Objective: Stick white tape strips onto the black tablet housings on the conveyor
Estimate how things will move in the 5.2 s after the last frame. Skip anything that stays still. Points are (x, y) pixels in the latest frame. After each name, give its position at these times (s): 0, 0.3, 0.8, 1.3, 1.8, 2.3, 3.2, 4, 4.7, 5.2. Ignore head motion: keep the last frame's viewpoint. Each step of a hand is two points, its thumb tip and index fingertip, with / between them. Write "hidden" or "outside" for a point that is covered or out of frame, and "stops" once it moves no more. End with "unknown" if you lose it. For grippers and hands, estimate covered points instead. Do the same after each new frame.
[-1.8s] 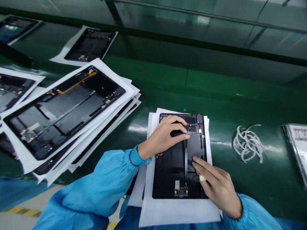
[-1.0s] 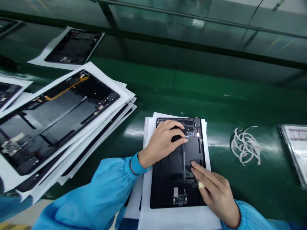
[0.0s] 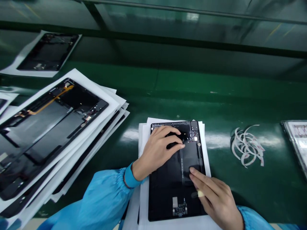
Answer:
black tablet housing on white sheet: (177, 170) (177, 170) (177, 170) (178, 168) (178, 174) (161, 62) (78, 67) stops
black tweezers with yellowish tape: (200, 194) (196, 202) (188, 218) (211, 150) (214, 155) (213, 153) (219, 161) (221, 160) (219, 161) (242, 153)
left hand: (182, 144)/(181, 145) (183, 144)/(182, 144) (180, 139)/(181, 134) (144, 177)/(142, 173) (147, 171)/(129, 171) (144, 53)/(135, 40) (189, 144)/(196, 135) (184, 147)/(184, 151) (183, 147)/(184, 150) (184, 146)/(187, 144)
right hand: (203, 187)/(189, 176) (200, 223)/(185, 202) (199, 208)/(183, 188) (206, 149)/(202, 141) (212, 152)/(207, 143) (215, 151)/(207, 146) (201, 156)/(201, 155) (202, 155)/(202, 154) (202, 155)/(200, 155) (228, 149)/(215, 149)

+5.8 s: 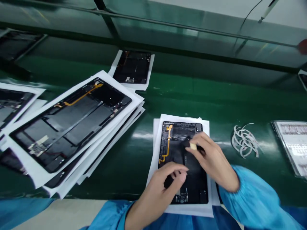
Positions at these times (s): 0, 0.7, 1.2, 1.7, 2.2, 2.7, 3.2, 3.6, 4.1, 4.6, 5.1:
black tweezers with yellowish tape: (193, 146) (210, 196) (206, 172) (260, 145) (203, 193) (200, 196) (195, 196) (195, 197) (195, 196) (194, 196) (189, 166)
white tape backing strip: hidden hidden (196, 170) (242, 127) hidden hidden hidden hidden hidden hidden hidden
left hand: (183, 173)/(187, 172) (196, 181)/(205, 182) unknown
right hand: (191, 150)/(189, 152) (218, 186)/(200, 174) (213, 165)/(200, 160) (256, 141)/(254, 134) (207, 187)/(194, 180) (203, 189)/(194, 181) (203, 189)/(189, 179) (203, 189)/(189, 179) (203, 188)/(189, 179) (203, 190)/(188, 179) (197, 161)/(185, 150)

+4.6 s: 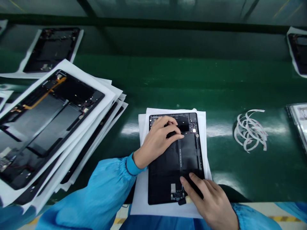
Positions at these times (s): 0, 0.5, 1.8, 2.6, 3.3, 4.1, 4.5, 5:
black tablet housing on white sheet: (176, 158) (176, 158) hidden (130, 39) stops
black tweezers with yellowish tape: (187, 200) (182, 166) (210, 145) (226, 150) (218, 148) (219, 151) (218, 149) (216, 149)
left hand: (181, 134)/(179, 135) (176, 125)/(177, 121) unknown
right hand: (197, 194)/(182, 180) (192, 160)/(179, 147) (211, 143)/(205, 134) (219, 145)/(207, 146) (203, 143)/(200, 144) stops

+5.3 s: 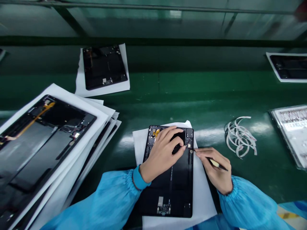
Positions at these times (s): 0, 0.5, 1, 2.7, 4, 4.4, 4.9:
black tweezers with yellowish tape: (213, 162) (214, 163) (214, 157) outside (260, 153) (199, 199) (197, 202)
white tape backing strip: hidden hidden hidden (180, 203) (242, 131) hidden hidden
left hand: (182, 145)/(182, 147) (182, 146)/(182, 148) (182, 146)/(183, 146) (183, 216)/(186, 224) outside (179, 158)/(178, 158) (180, 150)/(177, 150)
right hand: (200, 156)/(197, 158) (200, 156)/(197, 157) (198, 151)/(196, 152) outside/(183, 214) (258, 150)/(257, 140) (206, 190)/(188, 181) (203, 191)/(185, 184)

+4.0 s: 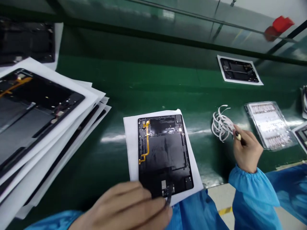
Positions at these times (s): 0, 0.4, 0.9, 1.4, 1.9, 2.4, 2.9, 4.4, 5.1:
black tablet housing on white sheet: (164, 155) (164, 155) (164, 155) (164, 155) (164, 155) (164, 155) (164, 155) (160, 151) (158, 152)
black tweezers with yellowish tape: (238, 136) (188, 175) (186, 180) (185, 180) (185, 180) (181, 196) (176, 157) (180, 158) (182, 156)
left hand: (144, 205)/(173, 200) (171, 140)/(170, 139) (171, 135)/(169, 136) (171, 135)/(168, 136) (170, 134)/(168, 137) (170, 134)/(168, 137) (168, 130)/(163, 130) (139, 156)/(134, 148) (138, 160)/(132, 146)
right hand: (236, 133)/(236, 126) (194, 169)/(178, 161) (192, 171)/(176, 165) (190, 172)/(176, 165) (188, 173)/(176, 166) (181, 182)/(172, 172) (175, 151)/(169, 141) (174, 160)/(180, 157) (177, 157)/(180, 158)

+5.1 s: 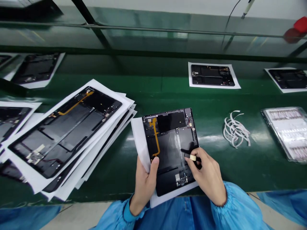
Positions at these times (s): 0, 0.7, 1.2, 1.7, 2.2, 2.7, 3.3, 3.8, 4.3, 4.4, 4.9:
black tablet housing on white sheet: (171, 151) (171, 120) (144, 22) (156, 69) (141, 70) stops
black tablet housing on white sheet: (213, 75) (213, 75) (213, 75) (213, 75) (199, 71) (176, 117) (174, 163) stops
black tweezers with yellowish tape: (192, 157) (208, 151) (206, 148) (205, 148) (205, 149) (208, 150) (224, 149) (213, 146) stops
left hand: (155, 155)/(150, 144) (152, 117)/(150, 110) (123, 27)/(123, 30) (148, 60)/(144, 55) (174, 73)/(171, 73) (168, 138)/(163, 128) (172, 199)/(178, 190) (190, 139)/(192, 139) (187, 140)/(188, 142) stops
right hand: (188, 157)/(191, 159) (202, 149)/(203, 153) (206, 146)/(203, 149) unknown

